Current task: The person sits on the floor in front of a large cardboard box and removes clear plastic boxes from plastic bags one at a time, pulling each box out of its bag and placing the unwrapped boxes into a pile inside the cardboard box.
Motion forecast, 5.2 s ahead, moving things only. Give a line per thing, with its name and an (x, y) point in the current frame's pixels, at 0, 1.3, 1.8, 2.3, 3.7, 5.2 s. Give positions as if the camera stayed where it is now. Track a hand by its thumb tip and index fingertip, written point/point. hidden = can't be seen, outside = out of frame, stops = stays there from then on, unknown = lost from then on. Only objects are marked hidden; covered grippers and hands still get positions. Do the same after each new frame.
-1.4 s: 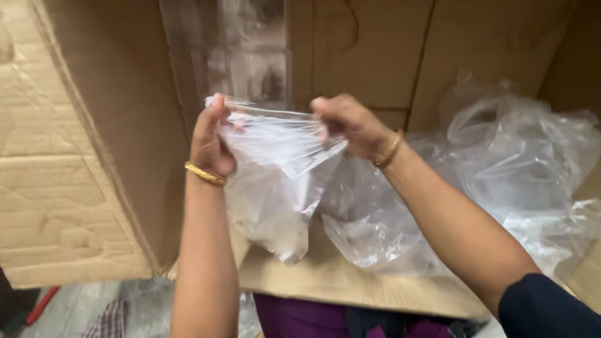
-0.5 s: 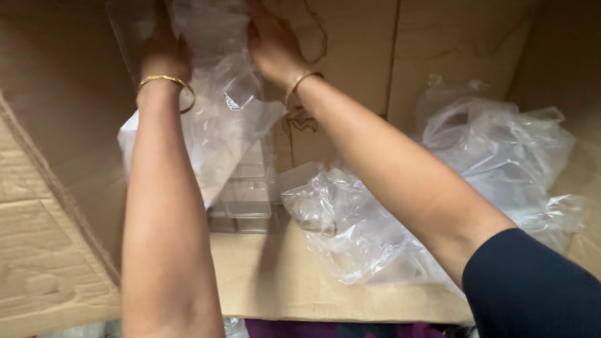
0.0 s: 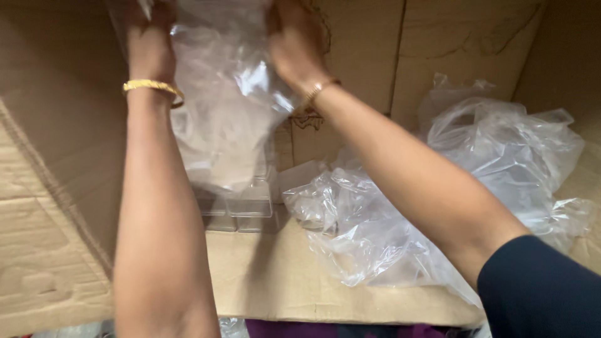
bunch of clear plastic bags: (221, 122) (258, 213) (264, 221) (277, 202) (227, 157) (248, 198)
clear plastic box: (221, 42) (299, 184) (394, 231) (393, 227) hidden hidden
clear plastic box: hidden (226, 99) (226, 99) (226, 99) (229, 71) (256, 141)
left hand: outside (248, 105)/(254, 111) (256, 137)/(268, 132) (230, 114)/(256, 129) (191, 78)/(184, 50) (227, 96)/(226, 119)
right hand: (276, 23)/(267, 4) (324, 105)/(297, 116) (345, 203)/(366, 196) (274, 163)/(276, 146) (262, 47)/(251, 30) (276, 94)/(261, 110)

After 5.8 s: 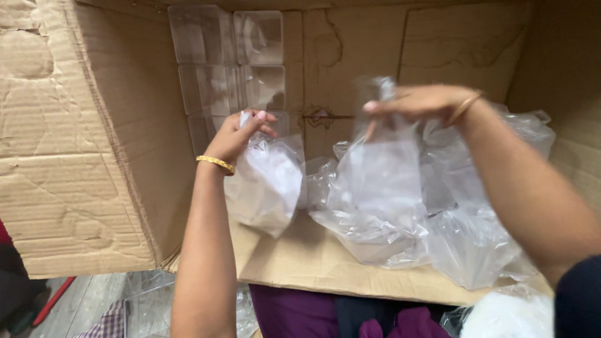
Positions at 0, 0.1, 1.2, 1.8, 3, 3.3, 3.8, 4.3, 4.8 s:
bunch of clear plastic bags: (266, 183) (264, 180) (285, 172) (275, 190) (286, 185) (293, 180) (277, 181) (280, 186) (300, 168)
clear plastic box: (383, 174) (389, 156) (422, 144) (422, 144) (422, 144) (422, 144) (422, 144) hidden hidden
clear plastic box: (266, 127) (266, 127) (266, 127) (266, 127) (285, 133) (302, 117) (301, 140) (342, 184) (385, 170)
left hand: (264, 115)/(272, 122) (262, 114)/(272, 124) (267, 110)/(273, 109) (244, 131)/(249, 141) (262, 114)/(259, 108) (273, 114)/(274, 115) (256, 104)/(258, 113) (279, 114)/(286, 120) (264, 93)/(287, 107)
right hand: (370, 109)/(375, 125) (389, 88)/(385, 108) (301, 118)/(300, 121) (324, 117)/(319, 133) (311, 104)/(305, 104) (319, 95)/(304, 96) (316, 114)/(296, 117) (335, 115)/(338, 126) (343, 91)/(355, 66)

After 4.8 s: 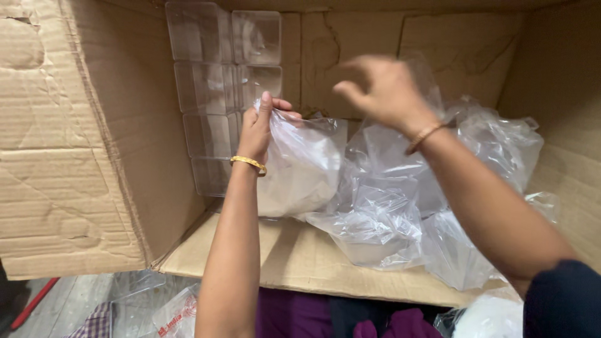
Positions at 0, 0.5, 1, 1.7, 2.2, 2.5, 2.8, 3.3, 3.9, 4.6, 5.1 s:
bunch of clear plastic bags: (299, 169) (291, 167) (288, 154) (216, 120) (249, 150) (260, 173) (269, 194) (273, 202) (242, 172) (293, 181) (295, 175)
clear plastic box: (197, 32) (197, 32) (197, 32) (208, 33) (270, 91) (276, 132) (288, 142) (307, 158) (320, 235) (393, 145) hidden
left hand: (264, 93)/(287, 108) (281, 110)/(284, 102) (253, 83)/(268, 98) (183, 20)/(180, 32) (230, 75)/(239, 86) (246, 108)/(248, 105) (259, 120)/(267, 122) (264, 140)/(266, 148) (308, 128)/(299, 129) (259, 101)/(279, 109) (285, 125)/(285, 115)
right hand: (344, 93)/(355, 70) (316, 110)/(312, 100) (310, 80)/(304, 90) (249, 23)/outside (307, 66)/(301, 61) (303, 99)/(298, 98) (317, 111)/(314, 110) (319, 132)/(296, 139) (307, 166)/(287, 178) (369, 119)/(373, 92) (321, 132)/(315, 130)

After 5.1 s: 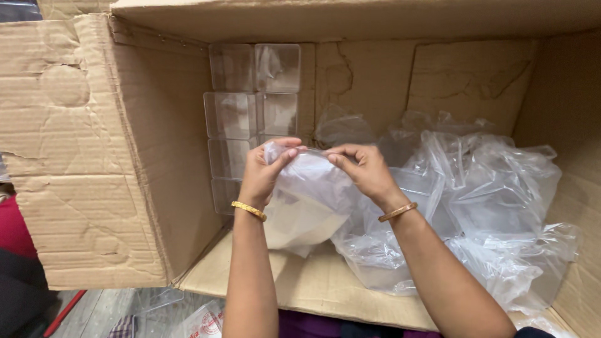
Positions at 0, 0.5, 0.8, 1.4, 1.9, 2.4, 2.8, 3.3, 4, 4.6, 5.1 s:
bunch of clear plastic bags: (305, 199) (309, 195) (307, 199) (296, 201) (264, 195) (250, 177) (287, 196) (304, 205) (316, 208) (319, 205) (304, 208)
clear plastic box: (229, 115) (229, 115) (229, 115) (229, 115) (229, 115) (238, 113) (300, 129) (303, 150) (370, 131) (391, 128) (391, 128)
left hand: (296, 152)/(297, 141) (292, 144)/(286, 152) (287, 142)/(286, 150) (271, 143)/(275, 142) (222, 133)/(234, 146) (213, 117)/(211, 120) (267, 116)/(272, 114) (276, 129)/(282, 137) (294, 148)/(308, 150) (297, 153)/(309, 146) (268, 163)/(283, 173)
right hand: (331, 157)/(325, 154) (331, 153)/(325, 151) (326, 146)/(324, 141) (316, 132)/(311, 135) (293, 126)/(291, 149) (272, 105)/(256, 88) (327, 102)/(321, 96) (320, 117)/(320, 126) (422, 108)/(408, 106) (319, 172)/(320, 158) (315, 157)/(311, 164)

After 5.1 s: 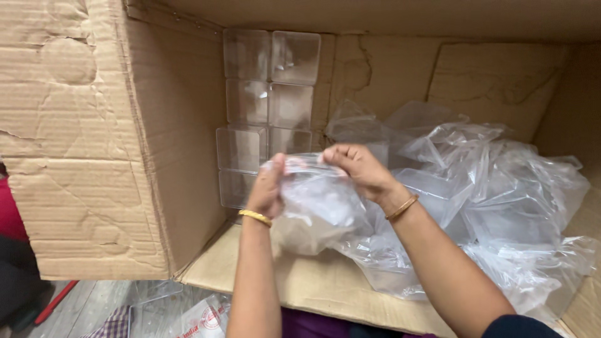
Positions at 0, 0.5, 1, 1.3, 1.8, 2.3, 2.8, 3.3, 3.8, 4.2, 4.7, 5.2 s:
bunch of clear plastic bags: (315, 207) (261, 193) (274, 217) (291, 204) (293, 212) (277, 222) (235, 235) (252, 239) (269, 229) (269, 236) (270, 233) (251, 248)
clear plastic box: (240, 149) (249, 150) (284, 154) (310, 145) (320, 156) (319, 226) (373, 155) stops
clear plastic bag: hidden hidden hidden hidden hidden hidden hidden hidden hidden (301, 195) (298, 206) (298, 222)
left hand: (279, 158)/(293, 169) (229, 143)/(218, 142) (256, 135)/(260, 129) (280, 131)/(279, 122) (281, 133)/(288, 142) (295, 153)/(295, 155) (224, 153)/(231, 162) (242, 167)/(259, 171) (266, 187)/(270, 181) (257, 187)/(264, 176) (284, 179)/(288, 175) (253, 191)/(259, 197)
right hand: (330, 154)/(324, 161) (283, 121)/(278, 119) (312, 128)/(308, 120) (332, 116)/(327, 114) (328, 127)/(315, 134) (328, 166)/(320, 177) (400, 139)/(407, 140) (300, 190)/(299, 159) (294, 198)/(291, 194) (311, 185)/(309, 182) (301, 189)/(300, 186) (326, 188)/(325, 202)

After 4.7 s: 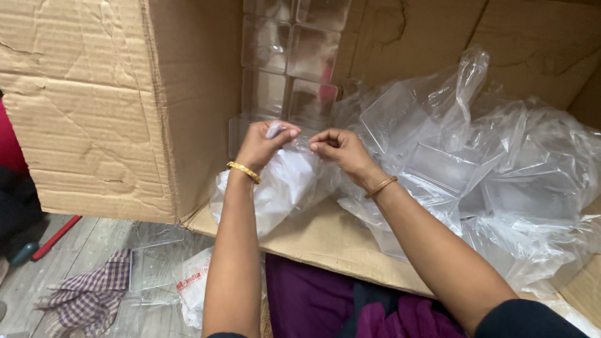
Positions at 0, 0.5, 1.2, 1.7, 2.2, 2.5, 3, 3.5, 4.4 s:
bunch of clear plastic bags: (277, 188) (258, 201) (258, 197) (244, 201) (236, 203) (267, 191) (278, 187) (276, 180) (268, 186)
clear plastic box: (303, 138) (303, 138) (303, 138) (267, 146) (319, 208) (452, 162) hidden hidden hidden
clear plastic box: (246, 131) (246, 131) (246, 131) (246, 131) (246, 131) (246, 131) hidden hidden (262, 139)
clear plastic bag: (308, 164) (307, 180) (310, 177) (291, 172) (303, 204) (445, 156) hidden hidden hidden
left hand: (297, 133)/(300, 131) (264, 143)/(269, 151) (268, 128)/(273, 120) (243, 129)/(245, 128) (285, 129)/(285, 133) (271, 139)/(275, 123) (267, 131)/(273, 122) (265, 121)/(264, 128) (241, 132)/(237, 134)
right hand: (313, 147)/(311, 144) (339, 147)/(337, 161) (324, 130)/(319, 120) (276, 110)/(271, 119) (293, 152)/(287, 165) (382, 133)/(384, 113) (294, 141)/(291, 139) (301, 120)/(298, 119) (286, 129)/(273, 117)

